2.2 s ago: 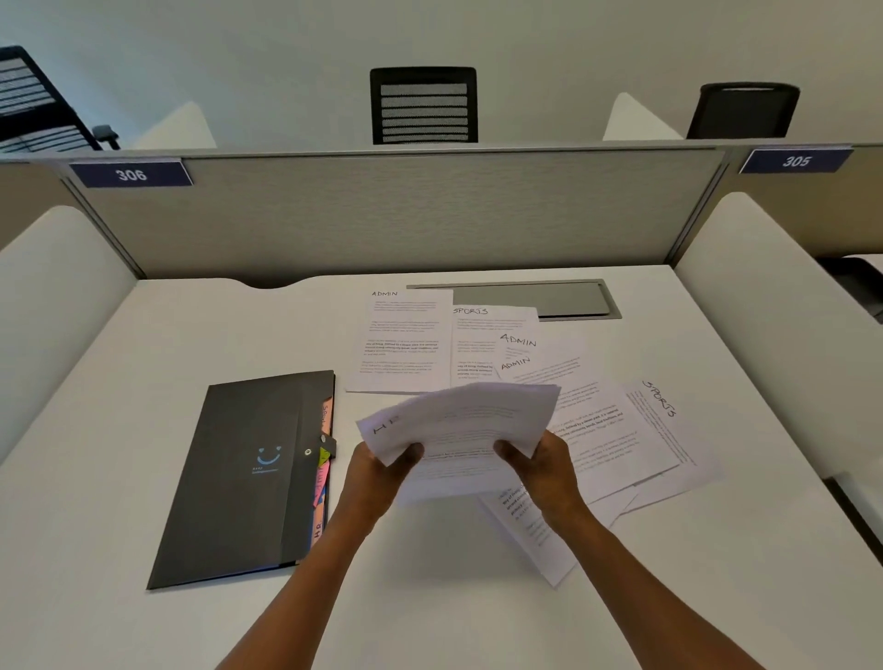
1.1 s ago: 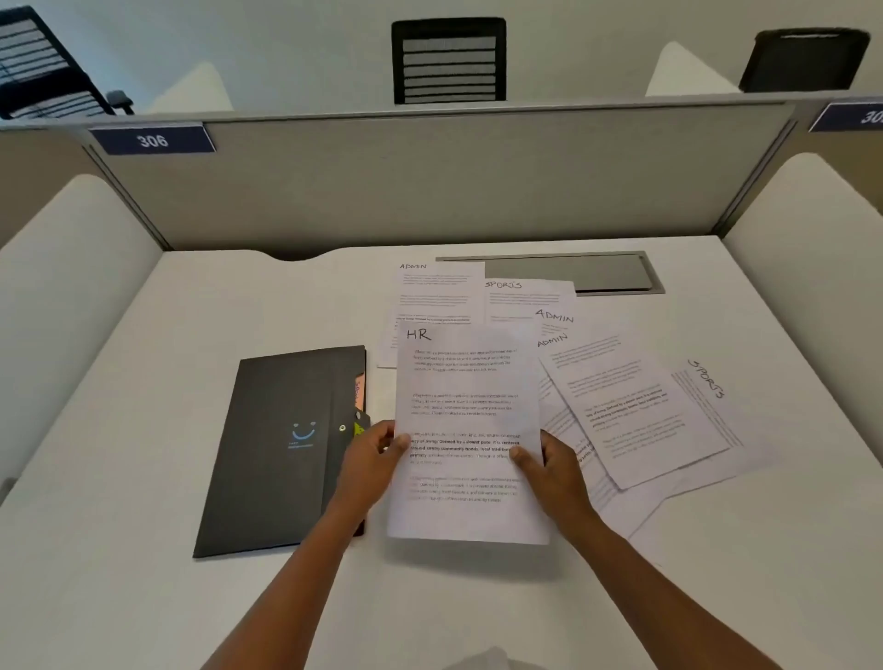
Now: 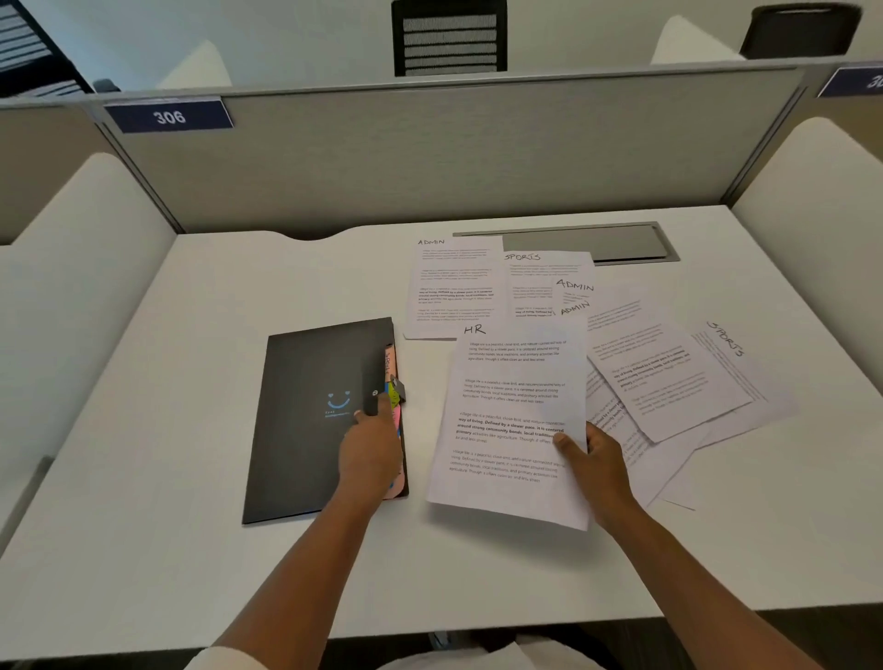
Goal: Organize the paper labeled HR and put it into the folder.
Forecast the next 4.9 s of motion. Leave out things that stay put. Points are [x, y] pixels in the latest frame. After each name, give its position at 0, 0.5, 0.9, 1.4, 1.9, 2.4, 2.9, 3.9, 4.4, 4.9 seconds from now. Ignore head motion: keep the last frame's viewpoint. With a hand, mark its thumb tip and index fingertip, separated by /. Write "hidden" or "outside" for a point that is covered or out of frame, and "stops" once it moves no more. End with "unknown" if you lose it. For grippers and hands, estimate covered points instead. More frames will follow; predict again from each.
white papers labeled HR: [513, 419] [495, 404] [489, 403] [481, 397] [476, 394] [472, 390] [478, 389] [489, 328] [409, 350] [383, 361]
black smiley folder: [328, 417] [321, 410] [315, 405] [316, 403] [308, 394] [316, 398] [316, 394] [312, 392] [303, 385] [305, 381]
left hand: [386, 435]/[382, 392] [392, 433]/[359, 397] [383, 440]/[352, 388] [386, 443]/[357, 408] [380, 453]/[346, 400] [360, 455]/[355, 400] [371, 456]/[352, 415] [352, 458]/[342, 409] [344, 437]/[329, 392] [359, 425]/[334, 379]
right hand: [559, 433]/[557, 424] [540, 420]/[539, 410] [534, 416]/[534, 406] [525, 410]/[525, 402] [520, 407]/[520, 401] [514, 403]/[513, 392] [521, 402]/[519, 392] [520, 352]/[527, 343] [446, 362]/[449, 351] [403, 362]/[403, 370]

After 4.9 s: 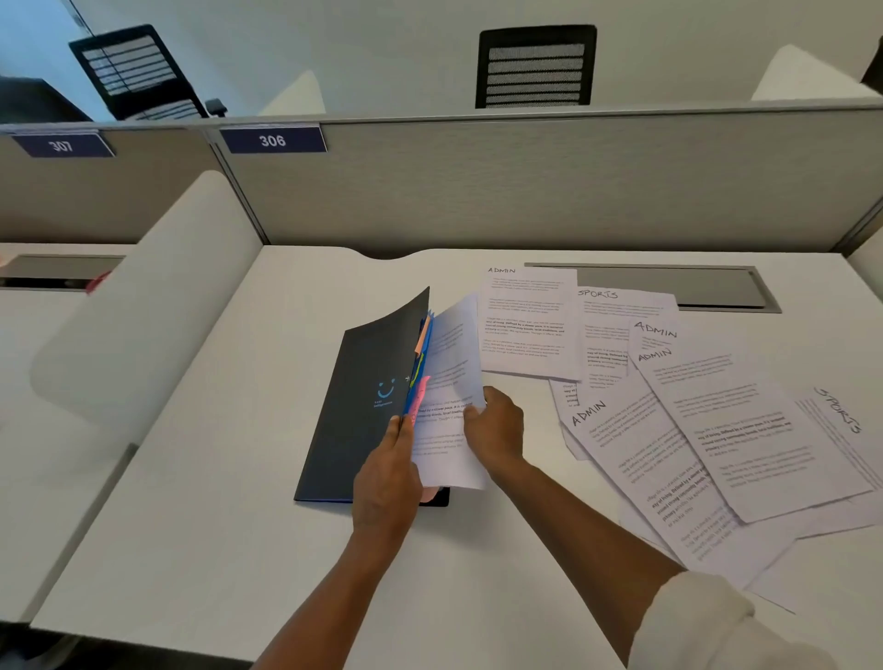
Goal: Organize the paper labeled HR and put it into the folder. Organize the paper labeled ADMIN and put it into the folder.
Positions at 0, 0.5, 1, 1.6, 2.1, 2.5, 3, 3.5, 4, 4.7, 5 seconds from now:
white papers labeled HR: [450, 394] [438, 395] [439, 425] hidden hidden hidden hidden hidden hidden hidden hidden
black smiley folder: [370, 403] [373, 402] [384, 408] [388, 419] stops
white sheet labeled ADMIN: [745, 421] [745, 421] [745, 421] [745, 421] [745, 421] [728, 423] [729, 423] [696, 420] [576, 453] [524, 472] [523, 469]
white sheet labeled ADMIN: [673, 479] [673, 479] [673, 479] [673, 479] [673, 479] [673, 479] [673, 479] [673, 479] [673, 479] [667, 479] [681, 456]
left hand: [420, 458]/[400, 408] [428, 455]/[400, 404] [440, 471]/[417, 415] [492, 488]/[490, 474] [634, 479]/[622, 450] [701, 446]/[663, 424] [712, 438]/[673, 419] [682, 437]/[657, 423] [558, 464]/[546, 453] [506, 477]/[489, 465] [505, 476]/[489, 463]
right hand: [470, 397]/[469, 405] [432, 402]/[439, 403] [432, 406]/[444, 391] [549, 462]/[544, 454] [742, 471]/[734, 462] [792, 449]/[827, 428] [815, 435]/[825, 421] [780, 442]/[776, 421] [700, 450]/[714, 434] [704, 455]/[730, 432] [735, 434]/[743, 437]

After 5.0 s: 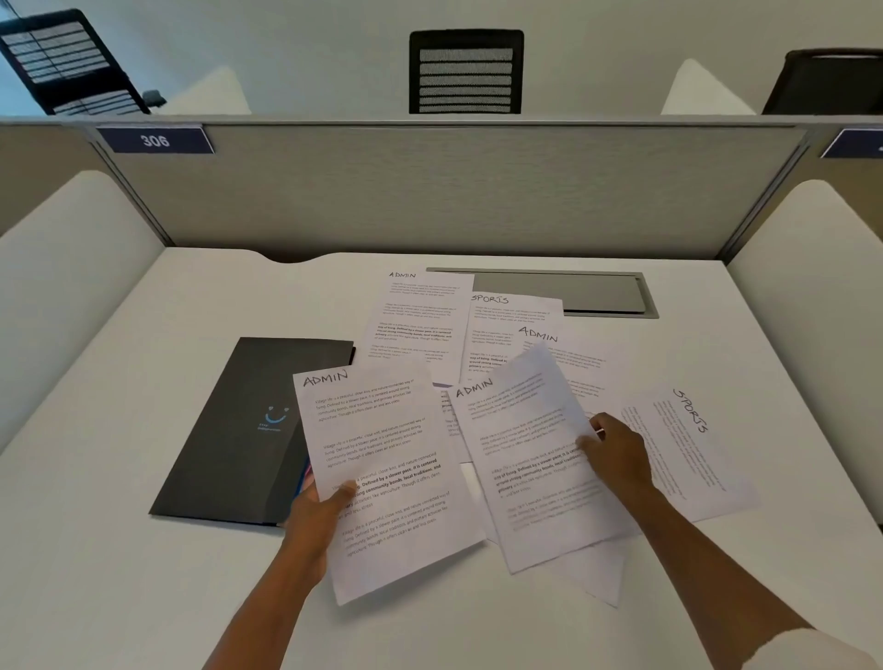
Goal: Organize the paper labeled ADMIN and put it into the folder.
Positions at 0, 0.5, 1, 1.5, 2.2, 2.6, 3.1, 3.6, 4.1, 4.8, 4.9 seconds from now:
white sheet labeled ADMIN: [386, 475] [410, 471] [410, 477] [383, 455] hidden hidden hidden hidden hidden hidden hidden
white sheet labeled ADMIN: [539, 459] [562, 393] [507, 453] [464, 474] [412, 463] [403, 467] [384, 483] [401, 581] hidden hidden hidden
white sheet labeled ADMIN: [579, 373] [579, 373] [579, 373] [579, 373] [560, 404] [577, 384] [479, 415] [437, 454] [458, 436] [474, 454] [472, 449]
left hand: [354, 484]/[344, 471] [373, 477]/[370, 466] [418, 469]/[418, 465] [418, 466]/[415, 460] [372, 464]/[367, 457] [360, 467]/[357, 460] [371, 468]/[369, 460] [387, 469]/[380, 452] [409, 462]/[414, 437] [423, 459]/[415, 431] [422, 453]/[413, 428]
right hand: [582, 437]/[589, 440] [614, 387]/[615, 387] [556, 434]/[555, 435] [548, 437]/[550, 440] [571, 444]/[628, 411] [596, 417]/[608, 411] [511, 447]/[512, 431] [474, 476]/[480, 450] [495, 456]/[493, 408] [515, 452]/[519, 438] [515, 448]/[526, 428]

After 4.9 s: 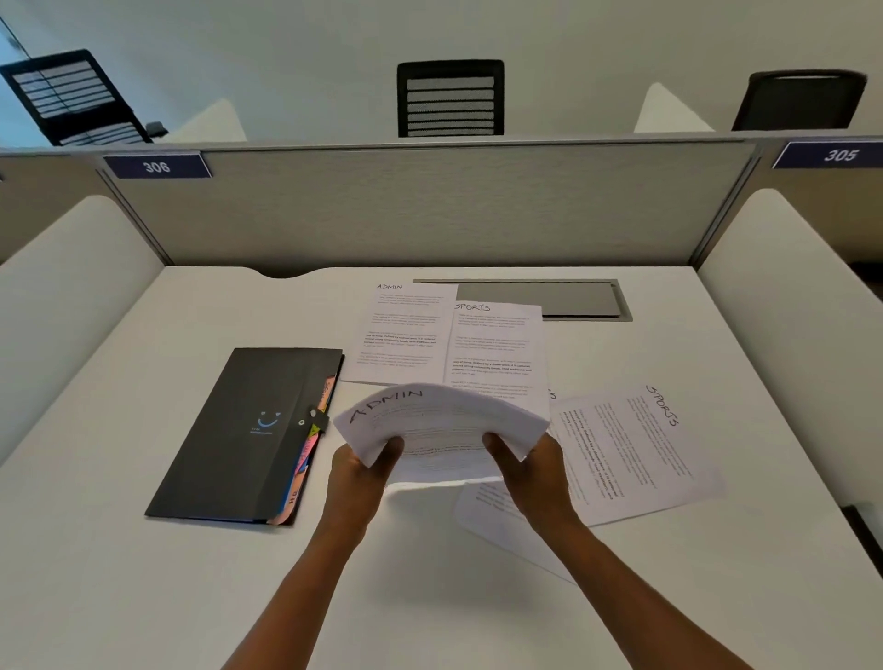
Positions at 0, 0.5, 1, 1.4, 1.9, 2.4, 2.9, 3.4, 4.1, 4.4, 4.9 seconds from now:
white sheet labeled ADMIN: [441, 432] [442, 426] [423, 409] [402, 390] [337, 386] [313, 378] [303, 386] [334, 410] [411, 436] [385, 430] [367, 423]
white sheet labeled ADMIN: [403, 333] [403, 333] [403, 333] [403, 333] [403, 333] [363, 299] [357, 298] [436, 304] [499, 321] [467, 388] [445, 402]
left hand: [400, 443]/[390, 418] [411, 454]/[399, 426] [402, 446]/[391, 422] [383, 436]/[384, 433] [324, 432]/[326, 433] [307, 432]/[308, 435] [299, 437]/[299, 441] [323, 446]/[323, 447] [389, 448]/[388, 446] [394, 443]/[391, 442] [393, 435]/[395, 435]
right hand: [485, 435]/[494, 415] [486, 445]/[493, 421] [479, 438]/[484, 418] [460, 425]/[464, 412] [445, 386]/[437, 389] [417, 372]/[449, 352] [438, 357]/[440, 359] [513, 365]/[514, 369] [558, 398]/[551, 396] [533, 440]/[528, 442] [512, 453]/[512, 450]

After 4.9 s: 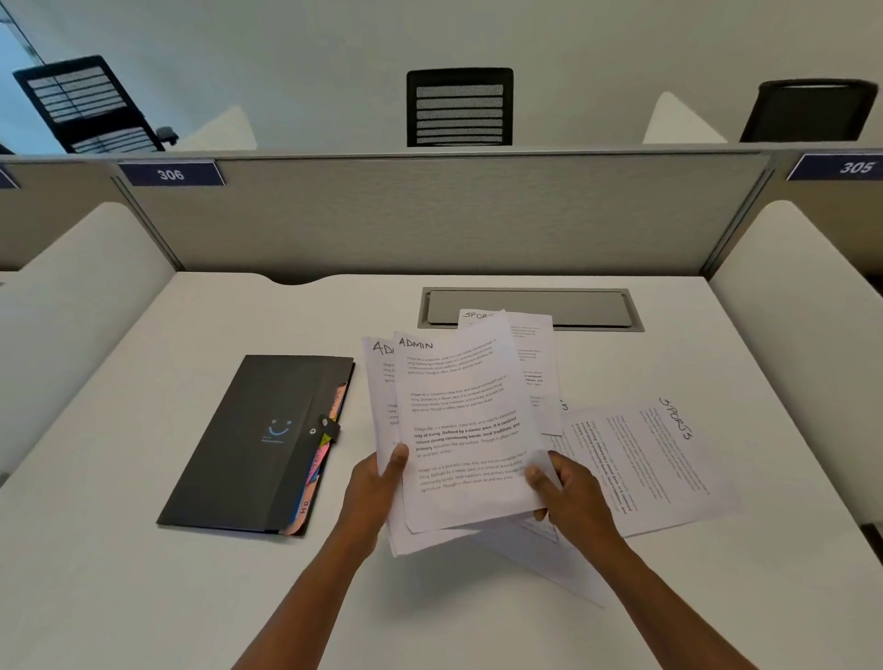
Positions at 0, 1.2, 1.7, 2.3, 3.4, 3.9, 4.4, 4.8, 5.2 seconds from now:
white sheet labeled ADMIN: [472, 424] [496, 462] [491, 467] [462, 507] [373, 517] [359, 509] [358, 492] stops
left hand: [407, 448]/[408, 448] [441, 467]/[443, 452] [441, 484]/[441, 467] [424, 500]/[421, 497] [296, 488]/[271, 453] [283, 485]/[272, 464] [284, 494]/[265, 455] [283, 494]/[274, 456] [296, 506]/[267, 461]
right hand: [528, 468]/[527, 464] [536, 479]/[541, 459] [533, 490]/[537, 467] [523, 514]/[517, 504] [462, 535]/[461, 521] [448, 527]/[449, 514] [447, 514]/[448, 500] [444, 513]/[445, 500] [449, 517]/[451, 504]

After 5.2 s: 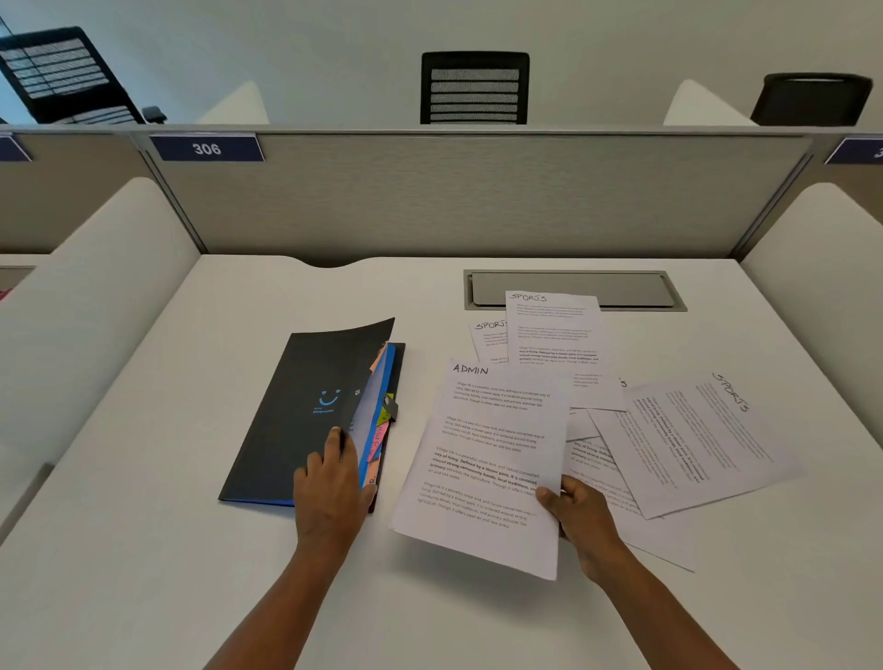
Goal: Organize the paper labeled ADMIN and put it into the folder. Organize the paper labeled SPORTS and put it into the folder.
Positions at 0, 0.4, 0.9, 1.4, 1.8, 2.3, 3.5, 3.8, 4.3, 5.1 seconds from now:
black smiley folder: [316, 413] [317, 416] [316, 415] [309, 410] [302, 404] [292, 401] [324, 397] [327, 402] [334, 410] [363, 412]
white sheet labeled ADMIN: [490, 464] [494, 470] [488, 467] [464, 384] [395, 401] [385, 399] [383, 440] [391, 440] hidden hidden
left hand: [379, 486]/[344, 442] [363, 490]/[344, 450] [366, 499]/[345, 450] [348, 480]/[336, 432] [336, 467]/[329, 427] [331, 453]/[326, 415] [381, 457]/[359, 406] [386, 469]/[372, 415] [404, 477]/[402, 446] [533, 452]/[528, 465]
right hand: [540, 491]/[538, 478] [543, 498]/[541, 486] [536, 492]/[534, 480] [507, 413]/[506, 410] [437, 415]/[435, 413] [421, 411]/[419, 407] [382, 405]/[387, 405] [396, 402]/[403, 403] [421, 420]/[421, 416] [614, 446]/[610, 456]

